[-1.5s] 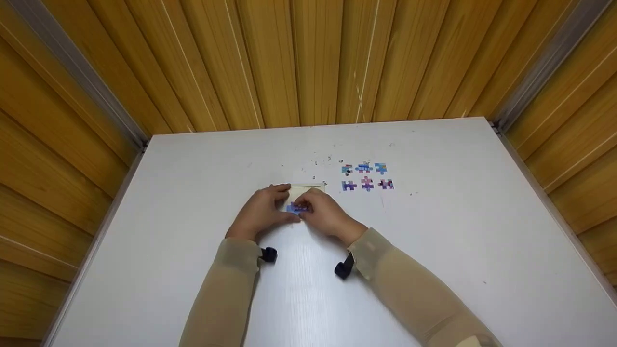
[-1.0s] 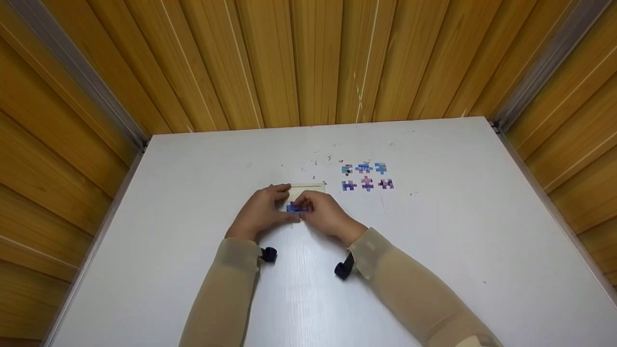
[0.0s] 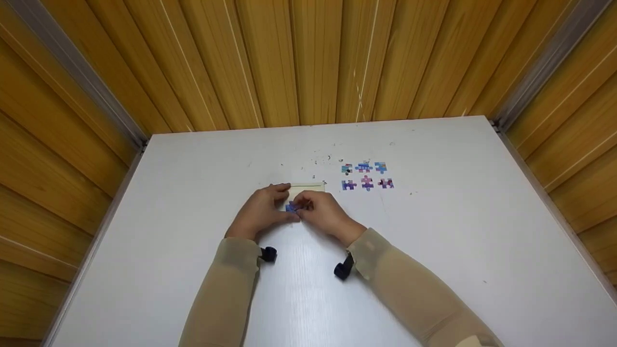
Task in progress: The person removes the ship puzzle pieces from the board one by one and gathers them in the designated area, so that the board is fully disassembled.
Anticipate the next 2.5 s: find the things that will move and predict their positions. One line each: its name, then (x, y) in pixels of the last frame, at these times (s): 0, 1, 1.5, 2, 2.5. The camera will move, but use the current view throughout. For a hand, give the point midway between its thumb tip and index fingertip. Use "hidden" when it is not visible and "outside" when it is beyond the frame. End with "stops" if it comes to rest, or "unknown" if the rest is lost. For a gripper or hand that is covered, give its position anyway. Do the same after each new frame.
blue and purple corner puzzle piece: (290, 207) (292, 206) (299, 201) (324, 186) (342, 182)
right hand: (300, 213) (302, 207) (308, 203) (333, 188) (351, 184)

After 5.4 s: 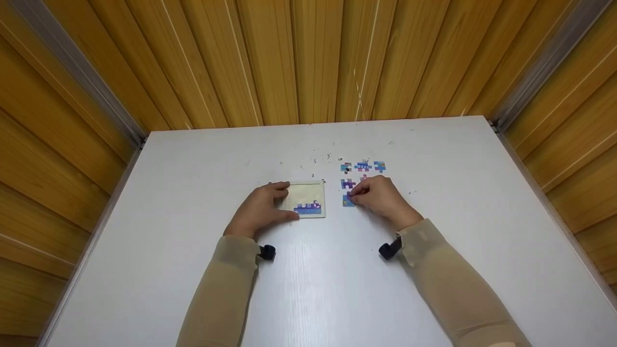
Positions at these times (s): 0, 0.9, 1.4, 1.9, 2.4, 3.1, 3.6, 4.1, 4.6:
right hand: (355, 202) (357, 200) (351, 196) (326, 186) (312, 191) (310, 208) stops

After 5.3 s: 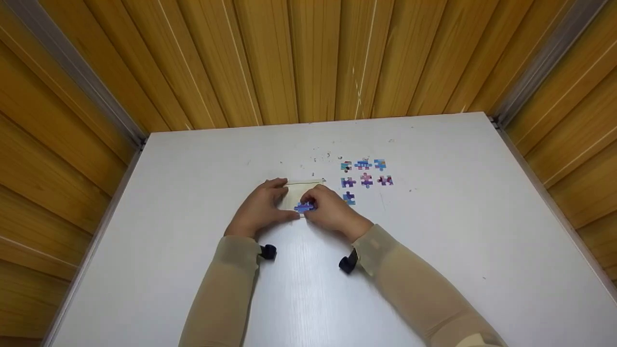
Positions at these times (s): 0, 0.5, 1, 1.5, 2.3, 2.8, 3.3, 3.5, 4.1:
wide blue edge puzzle piece: (304, 207) (305, 205) (305, 204) (313, 203) (351, 190) (365, 185) (369, 188) (370, 189) (371, 195)
right hand: (309, 212) (309, 210) (310, 208) (318, 208) (358, 195) (373, 190) (377, 192) (378, 194) (378, 200)

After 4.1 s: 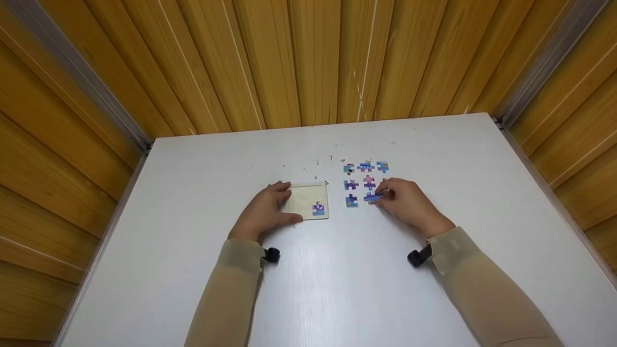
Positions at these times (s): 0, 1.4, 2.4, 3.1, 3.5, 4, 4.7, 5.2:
right hand: (381, 202) (381, 204) (367, 198) (326, 189) (311, 196) (311, 202) (315, 211) (316, 213)

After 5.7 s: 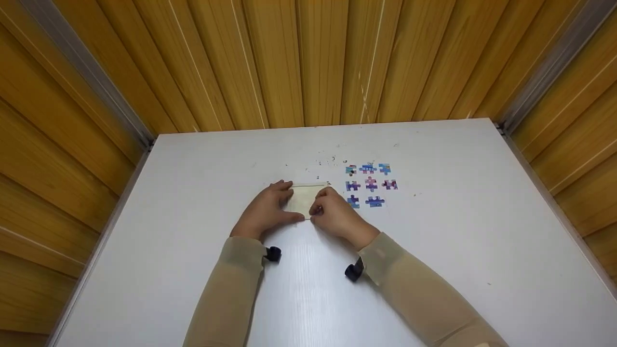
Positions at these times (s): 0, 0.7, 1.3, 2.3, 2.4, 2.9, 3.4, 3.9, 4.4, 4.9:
blue and pink corner puzzle piece: (319, 209) (319, 208) (320, 208) (319, 207) (319, 207) (317, 207) (332, 199) (355, 193) (377, 189) (391, 185)
right hand: (317, 220) (320, 210) (321, 212) (321, 211) (321, 212) (321, 212) (337, 205) (360, 201) (381, 195) (395, 190)

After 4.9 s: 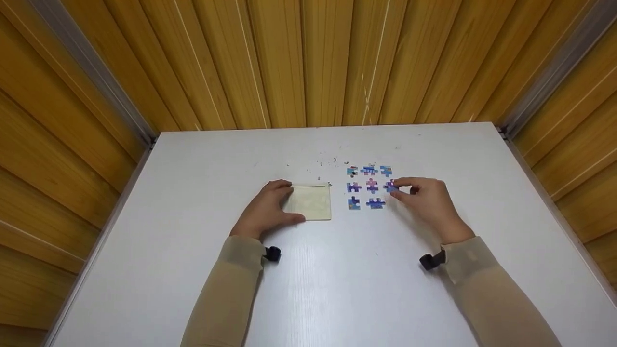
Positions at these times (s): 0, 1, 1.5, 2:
blue and pink corner puzzle piece: (392, 187) (396, 200) stops
right hand: (396, 192) (399, 206) stops

